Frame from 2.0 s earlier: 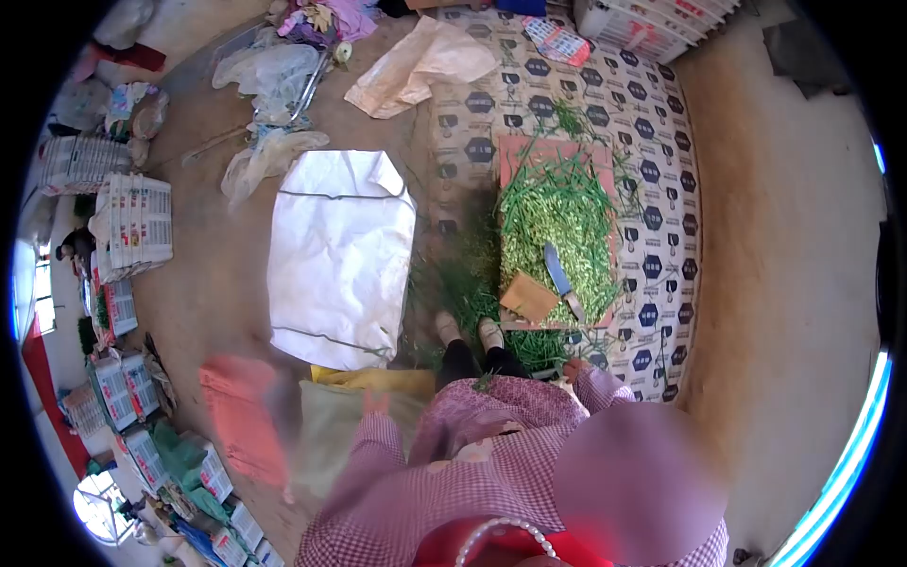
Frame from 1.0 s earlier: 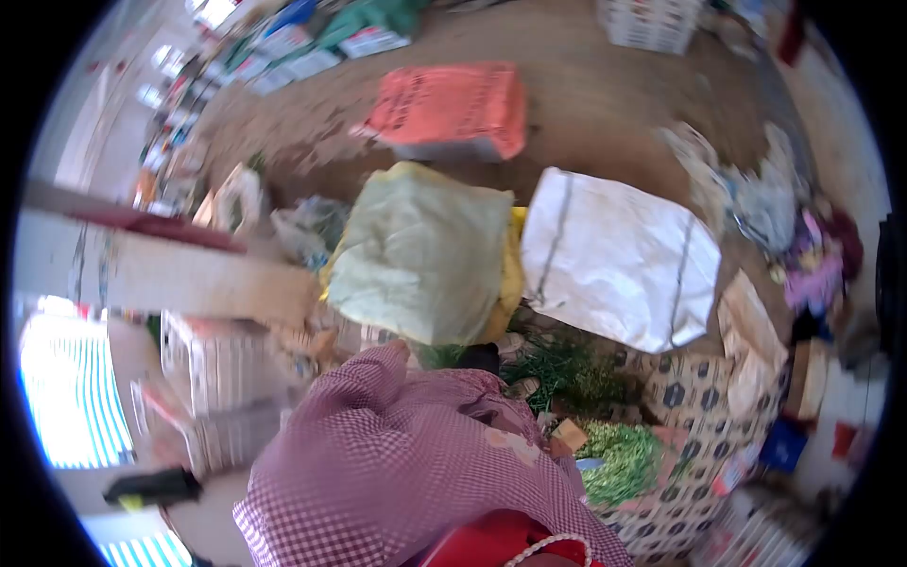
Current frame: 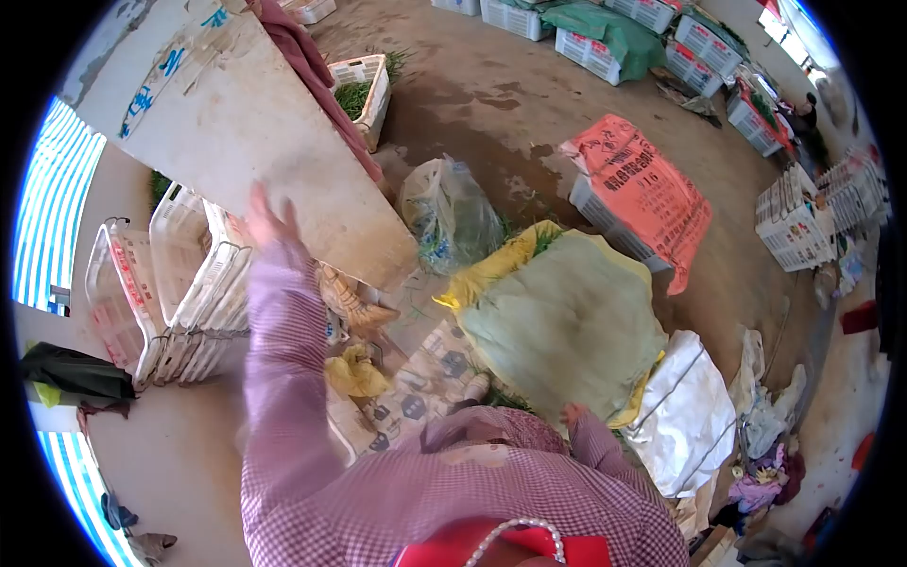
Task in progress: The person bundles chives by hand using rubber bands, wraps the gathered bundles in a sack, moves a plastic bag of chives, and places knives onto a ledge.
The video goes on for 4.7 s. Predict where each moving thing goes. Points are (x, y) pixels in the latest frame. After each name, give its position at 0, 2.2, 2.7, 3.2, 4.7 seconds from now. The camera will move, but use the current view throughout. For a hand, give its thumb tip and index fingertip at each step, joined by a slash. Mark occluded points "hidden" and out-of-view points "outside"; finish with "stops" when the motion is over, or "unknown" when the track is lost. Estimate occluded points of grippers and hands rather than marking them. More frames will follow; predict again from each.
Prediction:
translucent plastic bag of chives: (449, 215) hidden hidden outside outside

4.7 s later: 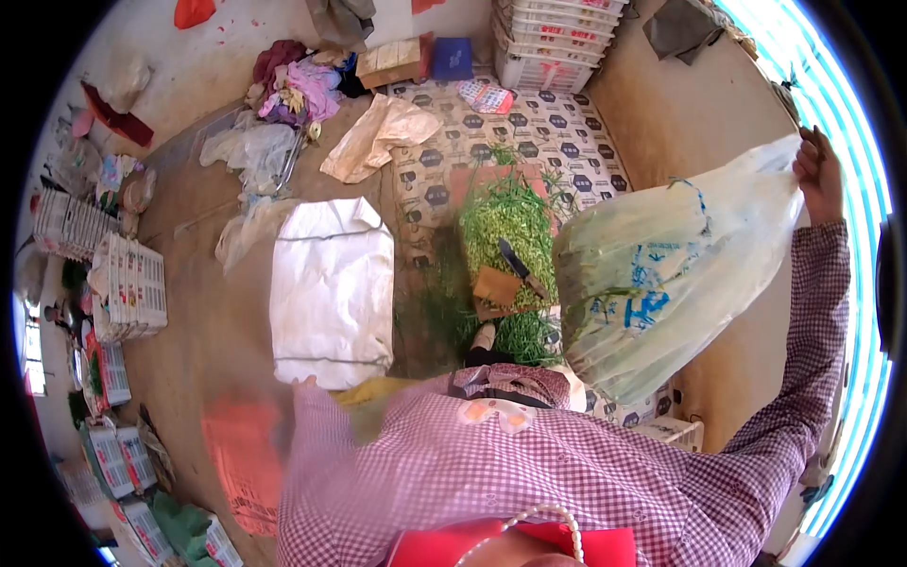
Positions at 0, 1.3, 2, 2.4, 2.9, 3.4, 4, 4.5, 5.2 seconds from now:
translucent plastic bag of chives: (659, 276) (462, 121) (470, 147) (476, 164) (473, 176) (475, 172) (473, 179) (464, 183) (483, 173)
wooden-handled knife: (520, 268) (520, 268) (520, 268) (520, 268) (520, 268) (520, 268) (520, 268) (527, 294) (518, 305)
left hand: (315, 371)/(299, 375) (439, 128)/(439, 114) (424, 146)/(428, 151) (410, 203)/(403, 206) (430, 211)/(423, 214) (423, 230)/(421, 239) (448, 268)/(446, 269) (444, 267)/(443, 266) (459, 257)/(449, 239)
right hand: (814, 129)/(799, 126) (476, 93)/(469, 101) (520, 147)/(524, 149) (556, 180)/(556, 180) (555, 195)/(557, 200) (574, 210)/(573, 217) (562, 246)/(563, 239) (537, 323)/(540, 312) (518, 329)/(524, 322)

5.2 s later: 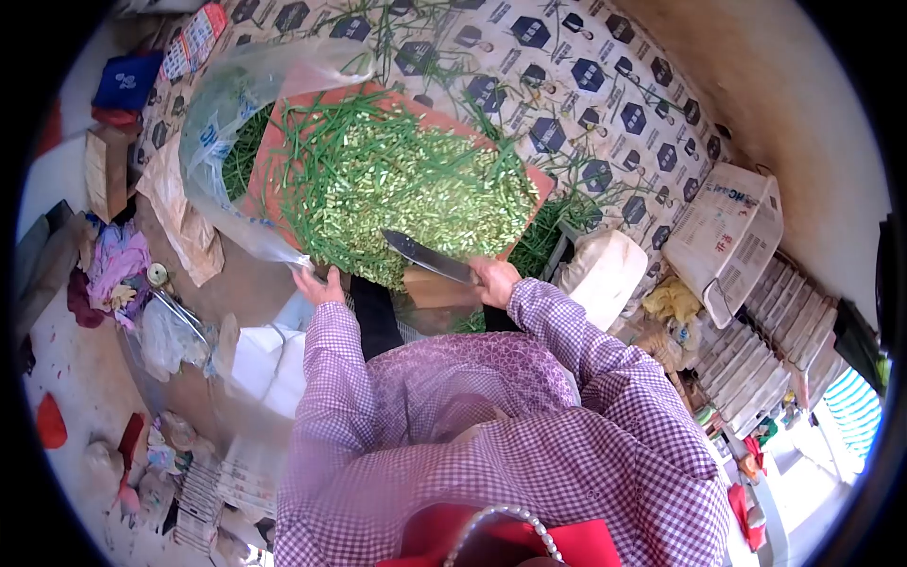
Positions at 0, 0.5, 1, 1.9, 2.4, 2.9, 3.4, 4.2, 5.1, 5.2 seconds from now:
wooden-handled knife: (442, 264) (545, 248) (772, 222) hidden hidden hidden hidden hidden hidden hidden
rectangular wooden block: (439, 288) (434, 284) (278, 326) hidden hidden hidden hidden hidden hidden hidden
left hand: (332, 268)/(302, 263) (448, 314)/(440, 284) (278, 375)/(255, 330) unknown
right hand: (472, 286)/(470, 265) (517, 318)/(518, 275) (749, 334)/(761, 273) unknown

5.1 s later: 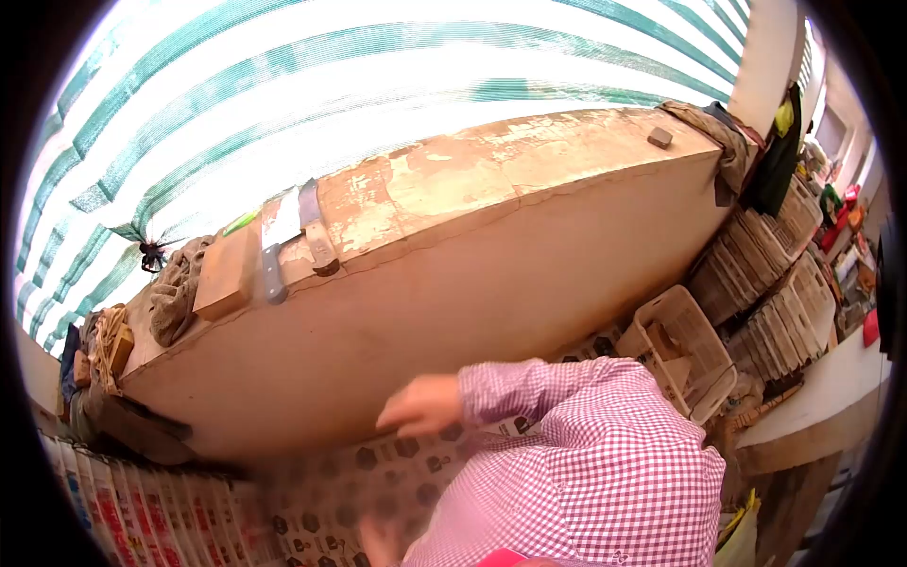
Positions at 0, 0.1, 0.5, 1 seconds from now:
small gray sharpening stone: (659, 137) (659, 137) (633, 128) (585, 112)
left hand: (390, 523)/(369, 511) (391, 521)/(372, 510) (449, 473)/(425, 461) (477, 434)/(453, 431)
right hand: (404, 433)/(382, 425) (441, 318)/(417, 297) (648, 137)/(662, 112) (585, 129)/(569, 106)

